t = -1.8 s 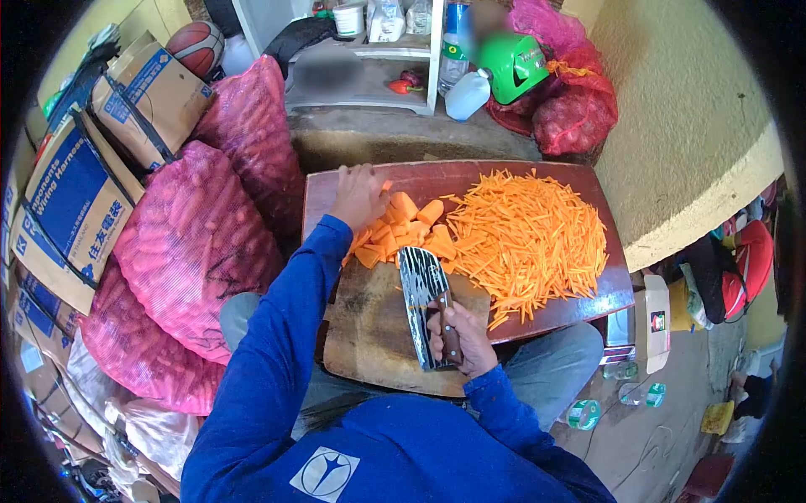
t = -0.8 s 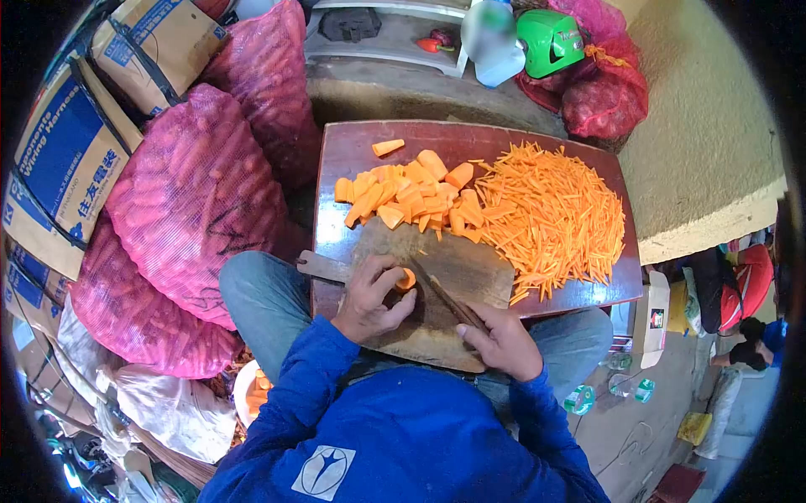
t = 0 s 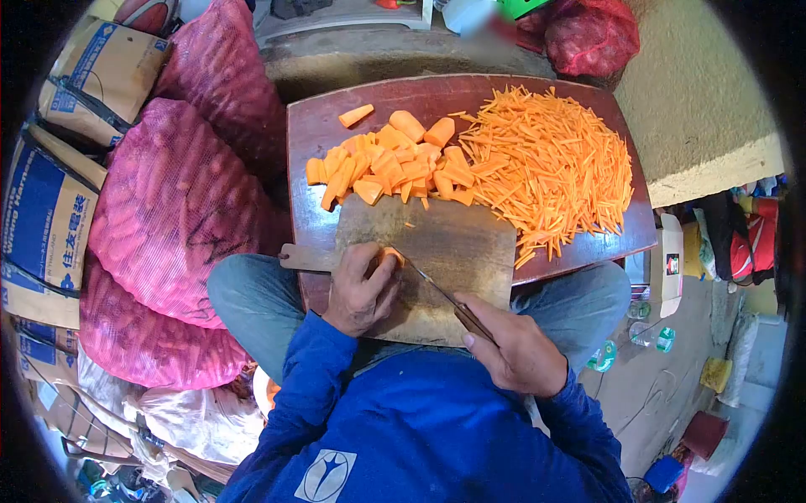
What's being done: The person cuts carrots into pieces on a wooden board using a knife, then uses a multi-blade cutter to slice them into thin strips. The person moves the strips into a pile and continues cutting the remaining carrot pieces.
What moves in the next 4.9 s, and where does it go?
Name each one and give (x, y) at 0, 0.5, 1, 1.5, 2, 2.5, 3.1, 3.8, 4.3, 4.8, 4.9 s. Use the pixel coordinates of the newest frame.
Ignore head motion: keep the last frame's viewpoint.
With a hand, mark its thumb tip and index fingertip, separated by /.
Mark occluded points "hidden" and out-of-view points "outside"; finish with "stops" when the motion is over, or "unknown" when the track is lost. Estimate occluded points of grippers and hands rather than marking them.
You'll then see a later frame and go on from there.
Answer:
cleaver with wooden handle: (441, 290) (432, 289) (406, 263) (423, 282) (397, 261) (421, 285) (393, 259) (415, 284) (398, 259) (404, 280) (390, 263)
left hand: (393, 279)/(393, 256) (395, 280)/(396, 256) (396, 277)/(396, 258) (392, 277)/(393, 261) (391, 279)/(392, 260) (384, 287)/(389, 261) (387, 281)/(392, 262) (386, 296)/(389, 261) (382, 283)/(381, 263) (384, 290)/(384, 263) (385, 282)/(386, 263)
right hand: (466, 341)/(460, 292) (457, 345)/(454, 295) (427, 305)/(426, 273) (453, 338)/(449, 298) (419, 301)/(420, 271) (446, 333)/(443, 294) (415, 296)/(416, 268) (438, 332)/(435, 295) (423, 307)/(423, 279) (428, 325)/(428, 291) (415, 305)/(416, 276)

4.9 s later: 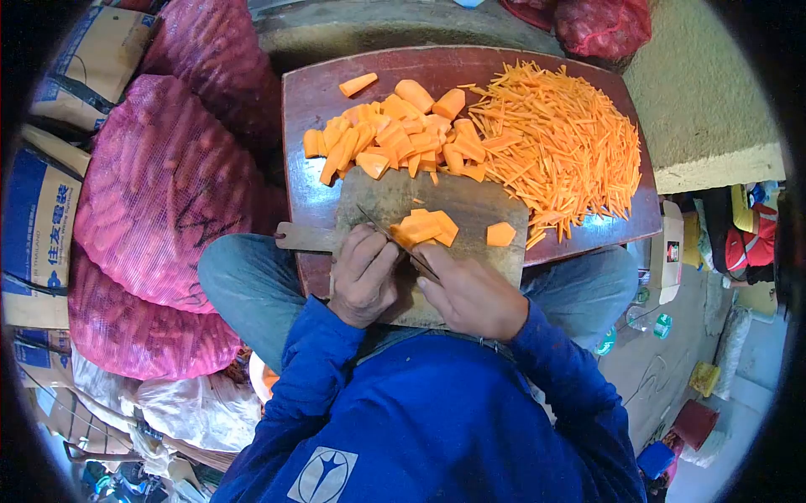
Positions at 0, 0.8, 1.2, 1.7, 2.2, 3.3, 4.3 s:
cleaver with wooden handle: (399, 243) (425, 270) (398, 243) (411, 253) (414, 265) (398, 252) (393, 250)
right hand: (427, 289)/(427, 257) (453, 321)/(450, 284) (423, 283)/(428, 258) (441, 306)/(442, 275) (444, 311)/(443, 283) (432, 298)/(432, 274) (429, 298)/(426, 273)

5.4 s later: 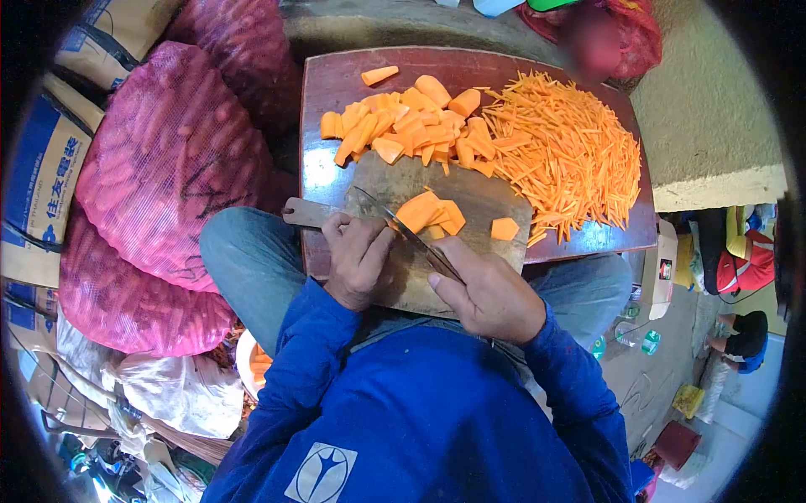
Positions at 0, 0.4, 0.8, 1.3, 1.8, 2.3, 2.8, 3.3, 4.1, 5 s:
cleaver with wooden handle: (403, 230) (404, 232) (419, 231) (440, 233) (444, 247) (432, 248) (444, 257) (431, 257) (539, 269) (455, 214)
thick carrot chunk: (392, 226) (396, 228) (401, 230) (399, 230) (384, 236) (398, 235) (404, 236) (402, 235) (424, 236) (404, 214)
bunch of carrot slices: (429, 214) (429, 214) (429, 214) (429, 214) (429, 214) (429, 214) (429, 214) (429, 214) (435, 205) (414, 152)
flat carrot slice: (504, 229) (504, 229) (504, 229) (504, 229) (504, 229) (504, 229) (504, 229) (504, 229) (499, 229) (432, 179)
left hand: (389, 251)/(392, 228) (385, 242)/(391, 228) (399, 240)/(395, 226) (395, 235)/(390, 225) (382, 243)/(382, 225) (399, 245)/(394, 225) (404, 245)/(395, 229) (400, 245)/(397, 229) (439, 257)/(428, 196) (411, 184)/(408, 143)
right hand: (436, 282)/(439, 260) (429, 274)/(437, 254) (438, 274)/(441, 258) (460, 282)/(463, 267) (460, 285)/(461, 266) (448, 285)/(446, 273) (467, 313)/(466, 294) (448, 301)/(453, 284) (555, 278)/(540, 285) (474, 200)/(455, 212)

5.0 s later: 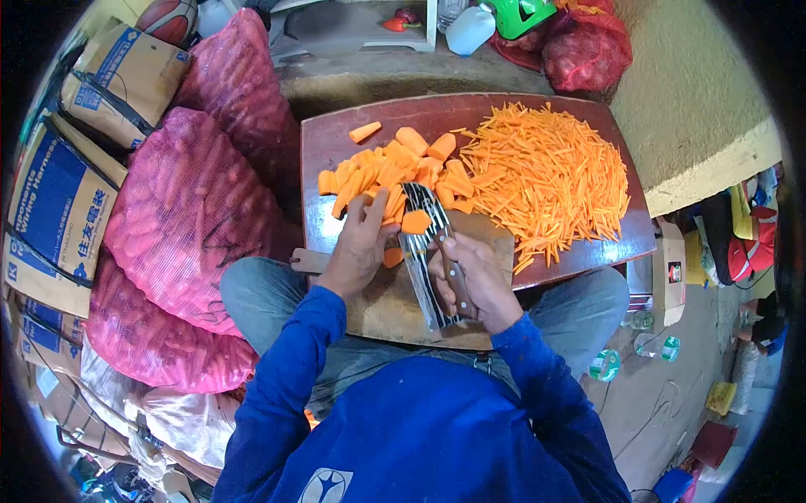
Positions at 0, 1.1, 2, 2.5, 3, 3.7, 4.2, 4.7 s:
cleaver with wooden handle: (431, 251) (428, 201) (437, 195) (460, 218) (468, 249) (451, 269) (431, 285) (429, 284)
narrow tapered carrot piece: (365, 131) hidden (337, 155) (369, 259) (381, 263) (383, 255) (394, 264) (398, 272)
bunch of carrot slices: (393, 201) (363, 136) (377, 135) stops
left hand: (395, 229)/(388, 193) (377, 148)/(357, 118) (340, 162)/(334, 139) (360, 276)/(356, 255) (374, 282)/(373, 260) (382, 273)/(381, 243) (394, 279)/(387, 251) (388, 286)/(397, 271)
right hand: (446, 237)/(432, 250) (449, 231)/(448, 219) (468, 219)/(460, 203) (485, 232)/(476, 215) (496, 272)/(488, 253) (476, 300)/(476, 285) (449, 316)/(452, 305) (448, 316)/(450, 302)

